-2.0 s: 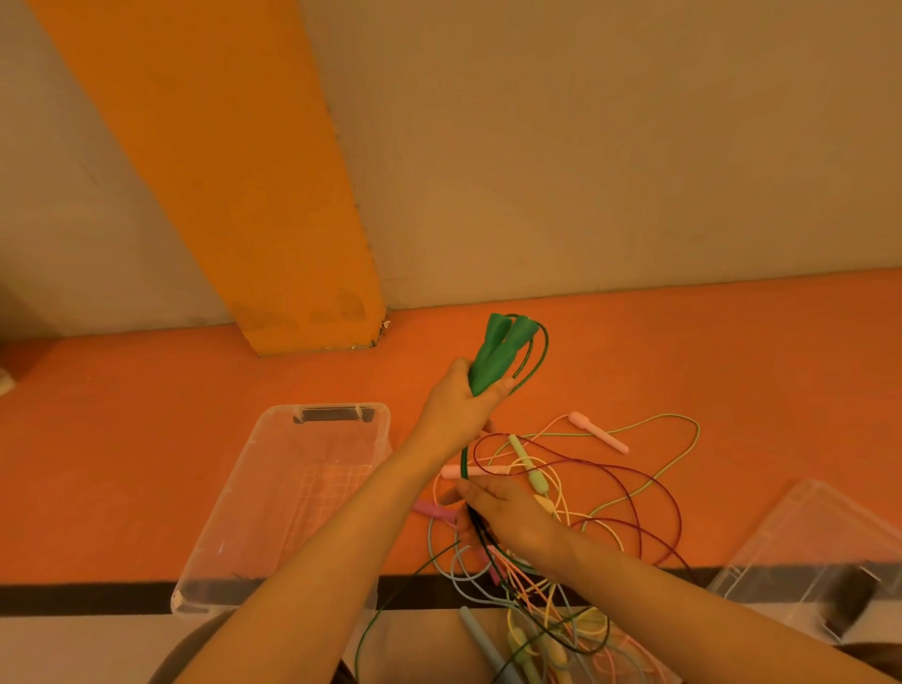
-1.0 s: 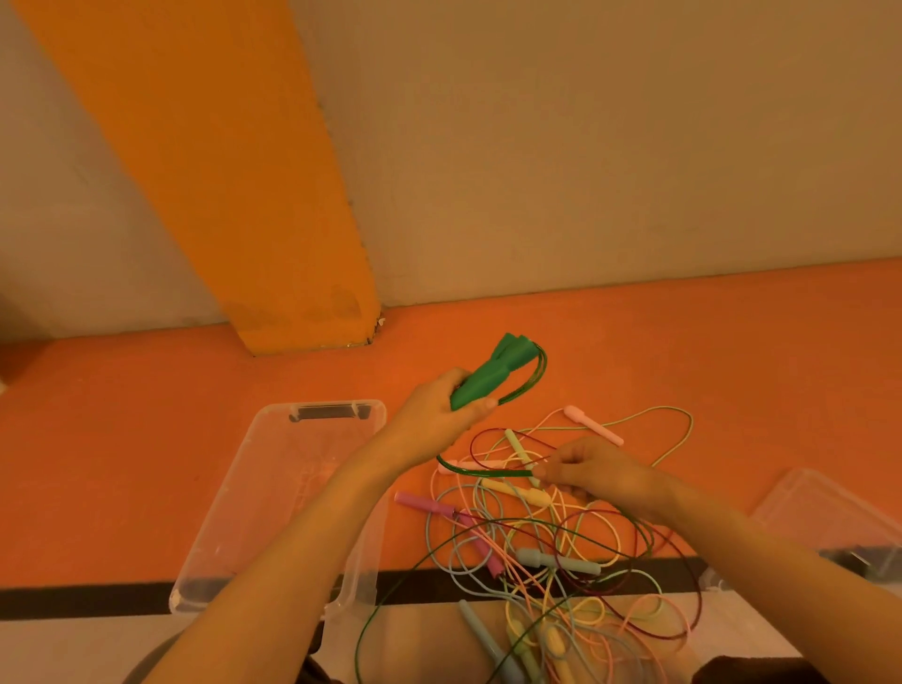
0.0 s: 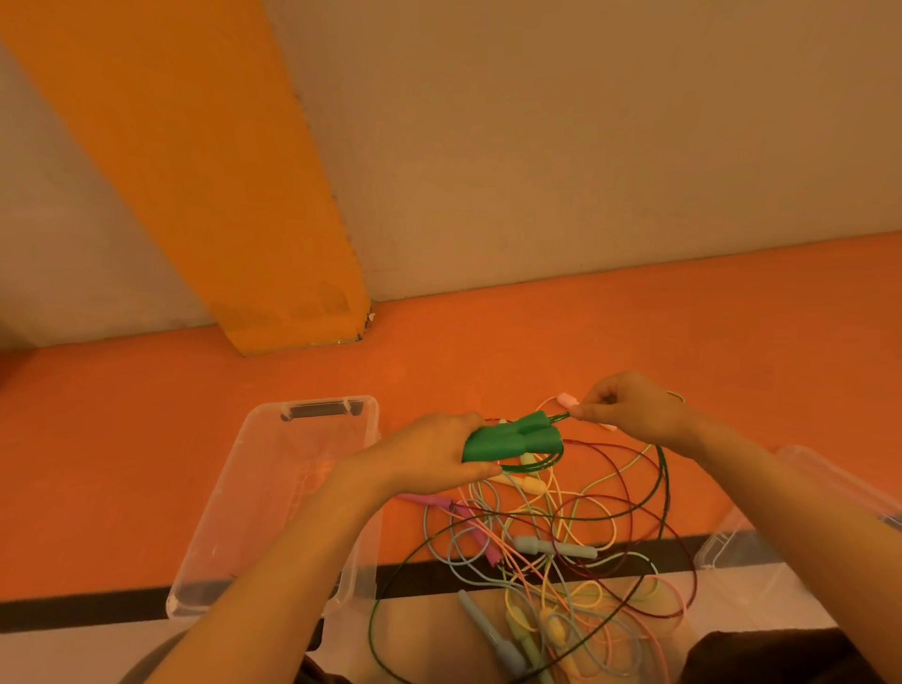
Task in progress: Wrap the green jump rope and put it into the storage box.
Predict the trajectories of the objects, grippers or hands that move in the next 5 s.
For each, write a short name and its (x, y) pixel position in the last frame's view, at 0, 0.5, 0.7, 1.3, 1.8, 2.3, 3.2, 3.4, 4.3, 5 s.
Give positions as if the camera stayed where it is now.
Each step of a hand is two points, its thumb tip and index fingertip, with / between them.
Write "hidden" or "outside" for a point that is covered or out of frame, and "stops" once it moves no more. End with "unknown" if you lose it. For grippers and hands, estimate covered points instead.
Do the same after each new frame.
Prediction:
green jump rope: (505, 441) (493, 444) (491, 441) (456, 396) (441, 377) (445, 377) (489, 389) (518, 408) (504, 424) (508, 415)
left hand: (499, 465)/(488, 434) (490, 471)/(491, 425) (487, 464)/(481, 405) (458, 415)/(444, 376) (443, 397)/(430, 367) (447, 398)/(436, 364) (491, 412)/(487, 361) (519, 435)/(519, 379) (472, 449)/(517, 404) (475, 440)/(519, 390)
right hand: (570, 411)/(588, 426) (565, 393)/(572, 403) (560, 387)/(566, 396) (546, 406)/(546, 414) (557, 405)/(543, 426) (549, 452)/(546, 462) (564, 446)/(561, 442) (564, 447)/(558, 444) (563, 422)/(562, 398) (538, 438)/(537, 436)

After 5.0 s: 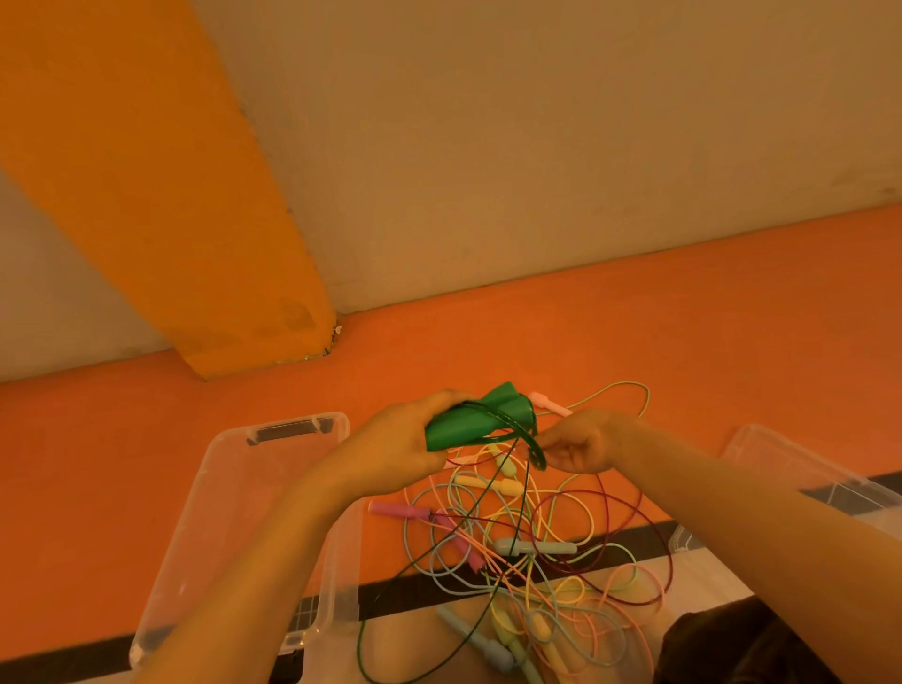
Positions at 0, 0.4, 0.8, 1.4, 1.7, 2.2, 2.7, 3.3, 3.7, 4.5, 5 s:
green jump rope: (476, 422) (460, 418) (477, 462) (536, 567) (503, 543) (447, 473) (434, 466) (421, 454) (416, 437) (415, 416) (415, 404)
left hand: (443, 450)/(483, 396) (430, 446)/(471, 393) (446, 478)/(500, 431) (484, 555)/(534, 542) (454, 543)/(492, 533) (409, 485)/(427, 468) (393, 480)/(414, 461) (385, 464)/(401, 447) (380, 457)/(394, 430) (381, 443)/(393, 409) (388, 436)/(400, 392)
right hand: (509, 441)/(509, 439) (515, 435)/(504, 430) (544, 420)/(543, 414) (520, 414)/(518, 408) (515, 387)/(510, 386) (516, 369)/(524, 342) (511, 385)/(490, 369) (501, 407)/(493, 399) (469, 458)/(494, 478) (457, 477)/(471, 482) (457, 498)/(458, 514)

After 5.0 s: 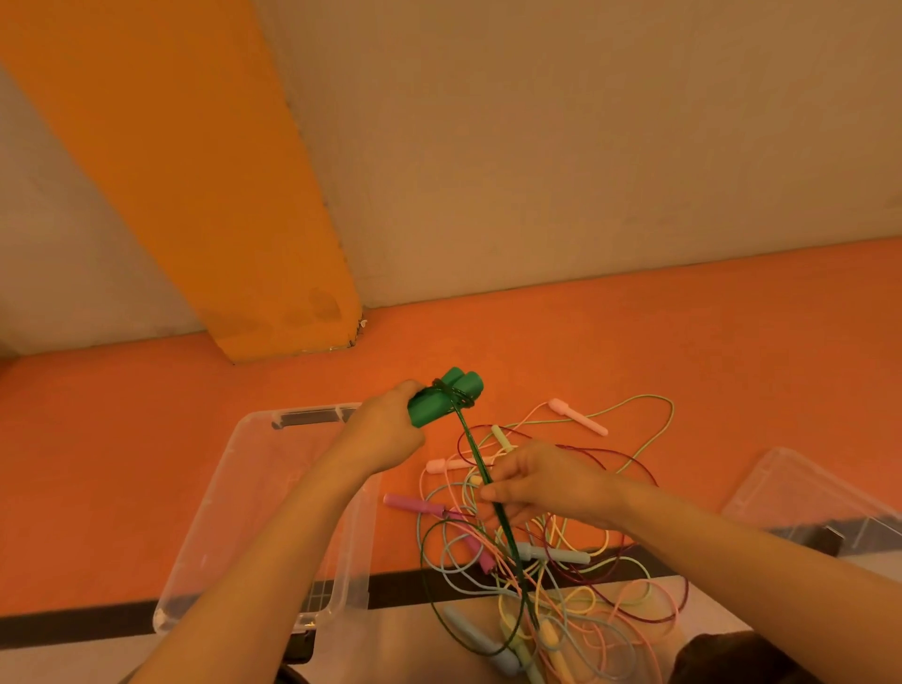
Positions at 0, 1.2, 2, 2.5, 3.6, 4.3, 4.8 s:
green jump rope: (443, 399) (447, 380) (469, 412) (480, 424) (525, 489) (530, 520) (515, 507)
left hand: (414, 428)/(427, 387) (430, 423)/(444, 372) (452, 457)/(481, 401) (459, 464)/(493, 413) (479, 503)/(531, 471) (479, 527)/(529, 496) (468, 515)/(507, 484)
right hand: (480, 494)/(479, 510) (506, 457)/(495, 464) (526, 435)/(521, 434) (527, 411)/(526, 407) (526, 399)/(525, 392) (525, 396)/(525, 396) (505, 386)/(503, 383)

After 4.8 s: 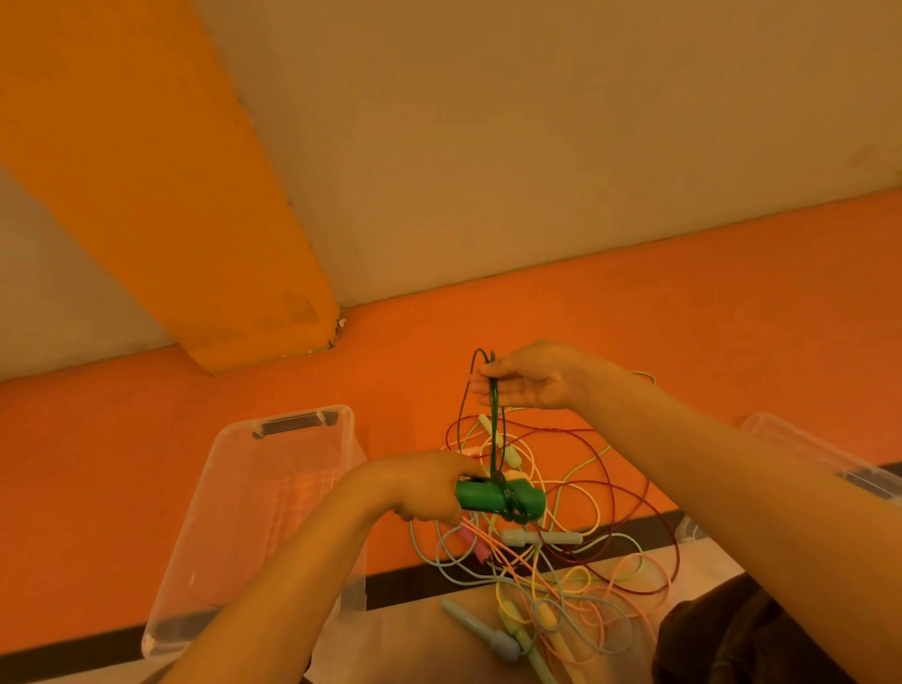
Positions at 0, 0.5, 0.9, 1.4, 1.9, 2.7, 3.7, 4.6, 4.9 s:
green jump rope: (499, 498) (479, 462) (472, 449) (450, 439) (449, 447) (433, 441) (420, 423) (417, 403) (406, 397)
left hand: (453, 511)/(491, 476) (446, 492)/(473, 418) (442, 481)/(465, 417) (418, 466)/(441, 413) (414, 468)/(441, 419) (400, 464)/(425, 415) (393, 449)/(409, 401) (391, 438)/(404, 375) (386, 435)/(380, 366)
right hand: (481, 377)/(479, 375) (464, 373)/(459, 364) (451, 374)/(450, 373) (471, 357)/(472, 355) (500, 388)/(506, 378) (501, 399)/(501, 377) (449, 428)/(443, 436) (448, 445)/(442, 458) (452, 445)/(445, 458)

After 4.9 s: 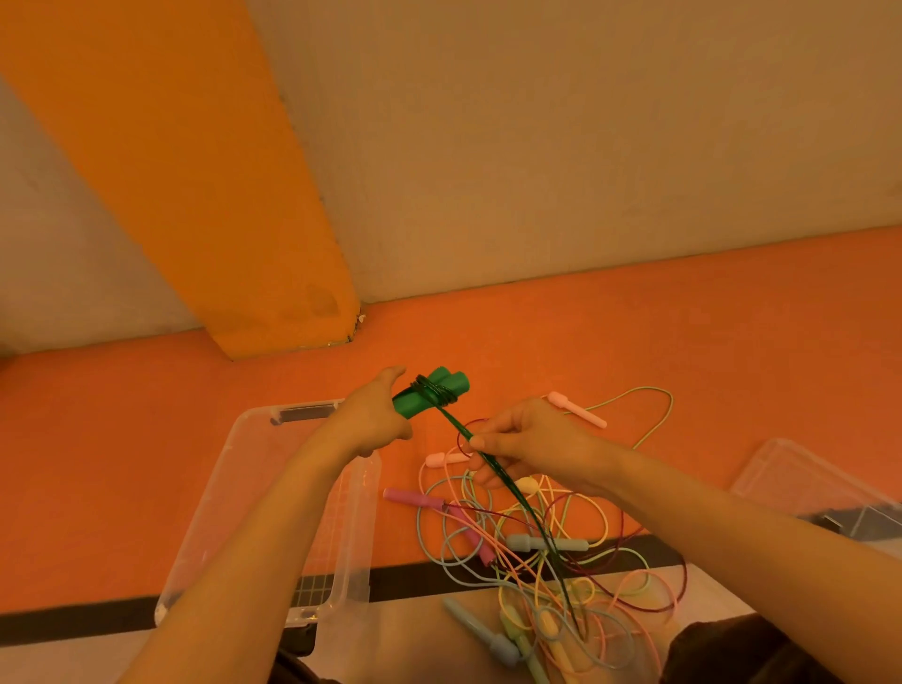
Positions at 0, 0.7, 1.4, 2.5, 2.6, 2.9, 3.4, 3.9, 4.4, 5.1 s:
green jump rope: (428, 394) (443, 393) (452, 392) (469, 435) (474, 444) (486, 459) (504, 469) (505, 487) (511, 502) (492, 477)
left hand: (406, 429)/(403, 361) (422, 434)/(436, 390) (431, 432)/(447, 384) (437, 470)/(469, 438) (442, 479)/(478, 443) (452, 492)/(494, 454) (464, 493)/(511, 458) (460, 508)/(508, 484) (466, 520)/(503, 500) (455, 505)/(484, 420)
right hand: (472, 444)/(464, 456) (493, 451)/(499, 461) (519, 438)/(496, 424) (542, 386)/(513, 411) (541, 384)/(513, 412) (542, 381)/(518, 409) (521, 378)/(498, 409) (512, 370)/(490, 398) (508, 366)/(488, 391) (497, 361)/(469, 383)

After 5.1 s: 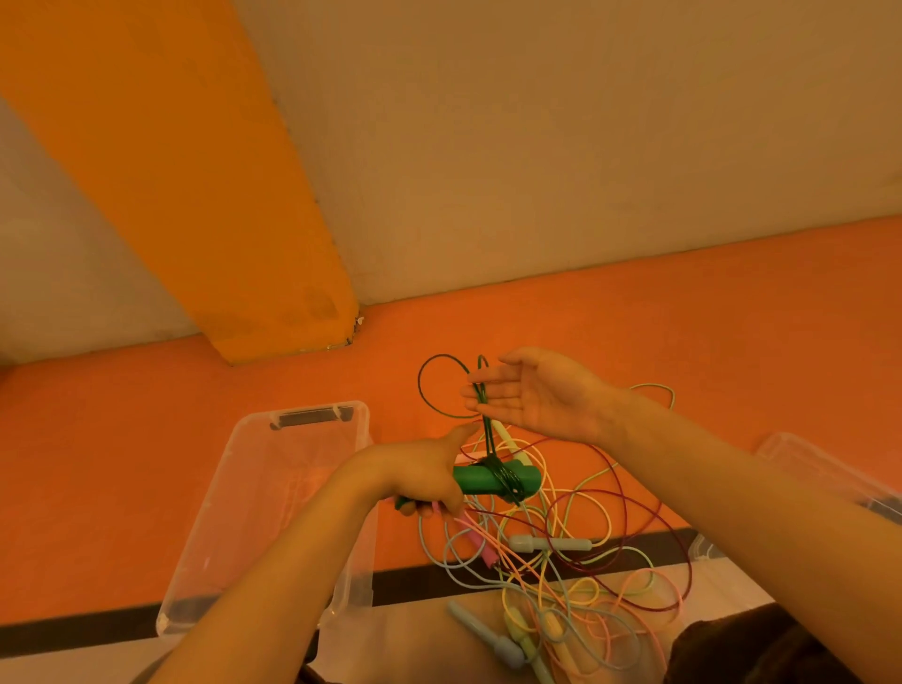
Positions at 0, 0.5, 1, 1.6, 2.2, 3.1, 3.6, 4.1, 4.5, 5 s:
green jump rope: (490, 479) (489, 467) (475, 482) (451, 474) (441, 458) (458, 431) (460, 422) (428, 392) (422, 394) (435, 393)
left hand: (454, 509)/(482, 422) (461, 502)/(494, 438) (439, 505)/(477, 454) (413, 491)/(448, 445) (404, 469)/(435, 427) (430, 441)/(457, 399) (425, 442)/(454, 391) (407, 428)/(394, 359) (404, 433)/(391, 367) (416, 431)/(426, 370)
right hand: (494, 362)/(466, 385) (490, 367)/(462, 386) (498, 379)/(474, 376) (510, 417)/(488, 411) (500, 444)/(484, 424) (452, 420)/(474, 412) (467, 445)/(470, 461) (449, 449)/(444, 464) (457, 465)/(458, 485) (468, 491)/(476, 504)

